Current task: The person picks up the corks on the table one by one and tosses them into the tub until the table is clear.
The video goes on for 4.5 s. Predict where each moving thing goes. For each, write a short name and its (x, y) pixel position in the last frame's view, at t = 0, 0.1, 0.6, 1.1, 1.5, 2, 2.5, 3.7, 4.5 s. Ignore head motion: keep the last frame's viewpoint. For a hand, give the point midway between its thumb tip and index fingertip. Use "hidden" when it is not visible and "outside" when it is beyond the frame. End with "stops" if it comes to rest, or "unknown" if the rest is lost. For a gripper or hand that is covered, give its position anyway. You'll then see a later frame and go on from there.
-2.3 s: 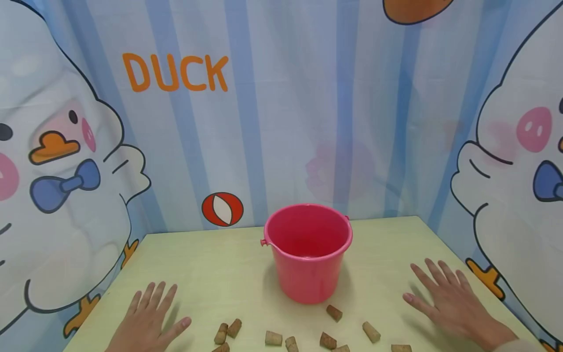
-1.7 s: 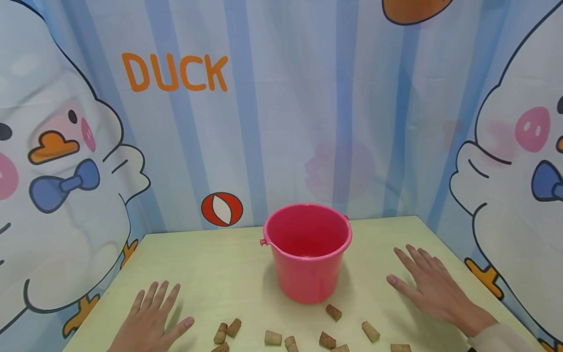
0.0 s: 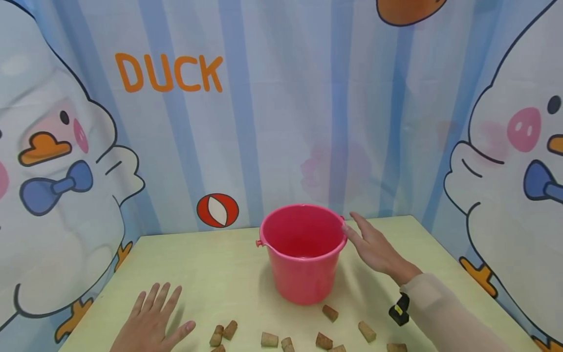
pink plastic bucket: (304, 254) (304, 254) (304, 254) (303, 254) (302, 254) (295, 258) (291, 260) (286, 261) (286, 261)
right hand: (342, 216) (341, 214) (335, 212) (334, 215) (333, 216) (328, 219) (325, 220) stops

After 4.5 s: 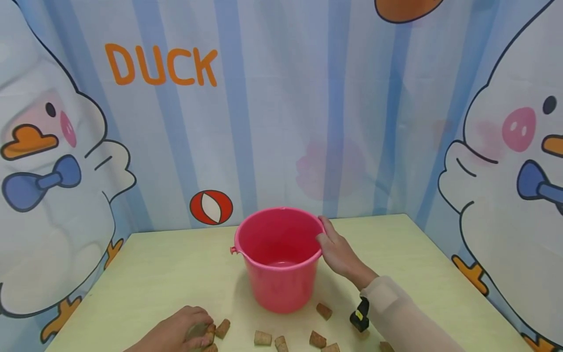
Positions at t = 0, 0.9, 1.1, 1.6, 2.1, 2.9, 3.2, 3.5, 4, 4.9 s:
tan cork: (210, 332) (210, 322) (211, 318) (217, 311) (222, 299) (231, 273) (234, 265) (243, 261) (255, 252) (270, 245)
left hand: (219, 323) (218, 312) (219, 309) (226, 303) (230, 291) (236, 268) (239, 261) (248, 258) (258, 251) (272, 246)

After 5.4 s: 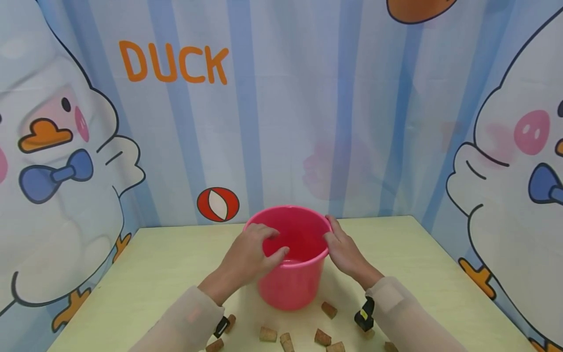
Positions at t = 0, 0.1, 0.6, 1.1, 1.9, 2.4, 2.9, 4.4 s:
left hand: (282, 239) (281, 238) (273, 237) (263, 238) (245, 248) (238, 259) (237, 273) (236, 307)

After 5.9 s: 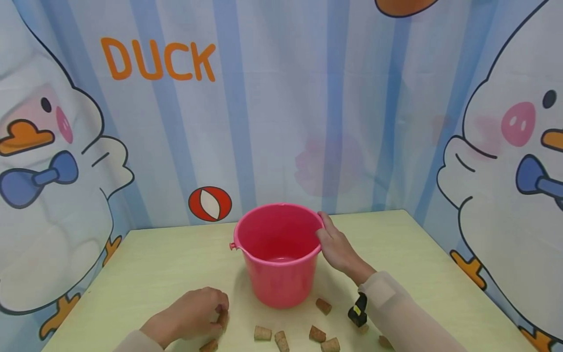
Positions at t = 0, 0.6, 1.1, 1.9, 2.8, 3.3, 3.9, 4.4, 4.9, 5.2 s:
brown cork: (223, 318) (224, 295) (229, 289) (236, 275) (247, 256) (255, 244) (265, 241) (271, 242) hidden hidden
left hand: (227, 311) (229, 292) (234, 287) (241, 272) (250, 254) (259, 246) (267, 241) (271, 241) (268, 239) (265, 240)

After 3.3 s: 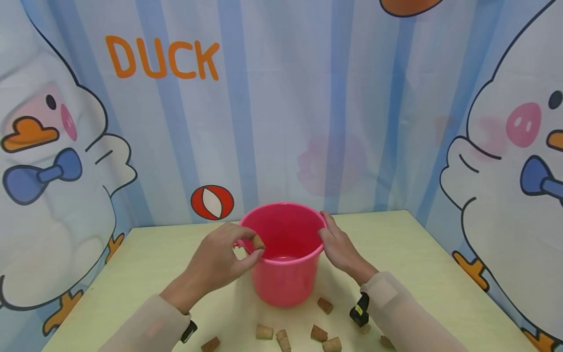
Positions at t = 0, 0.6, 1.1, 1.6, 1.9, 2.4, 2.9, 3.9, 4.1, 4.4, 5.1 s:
brown cork: (258, 242) (268, 240) (274, 241) hidden hidden hidden hidden hidden hidden hidden hidden
left hand: (261, 245) (270, 240) (274, 240) (271, 238) (268, 239) (256, 242) (246, 247) (233, 275) (232, 281) (230, 292) (223, 318)

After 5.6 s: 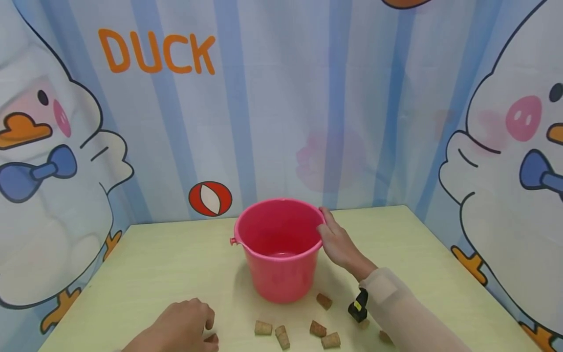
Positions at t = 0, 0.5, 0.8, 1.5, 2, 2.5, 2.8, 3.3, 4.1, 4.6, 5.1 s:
dark brown cork: (212, 340) (212, 340) (212, 341) (213, 329) (221, 314) (227, 301) (230, 292) (234, 282) (238, 265) (247, 253) (254, 244)
left hand: (217, 327) (217, 330) (217, 331) (218, 321) (229, 310) (234, 298) (238, 290) (242, 278) (245, 263) (252, 253) (257, 244)

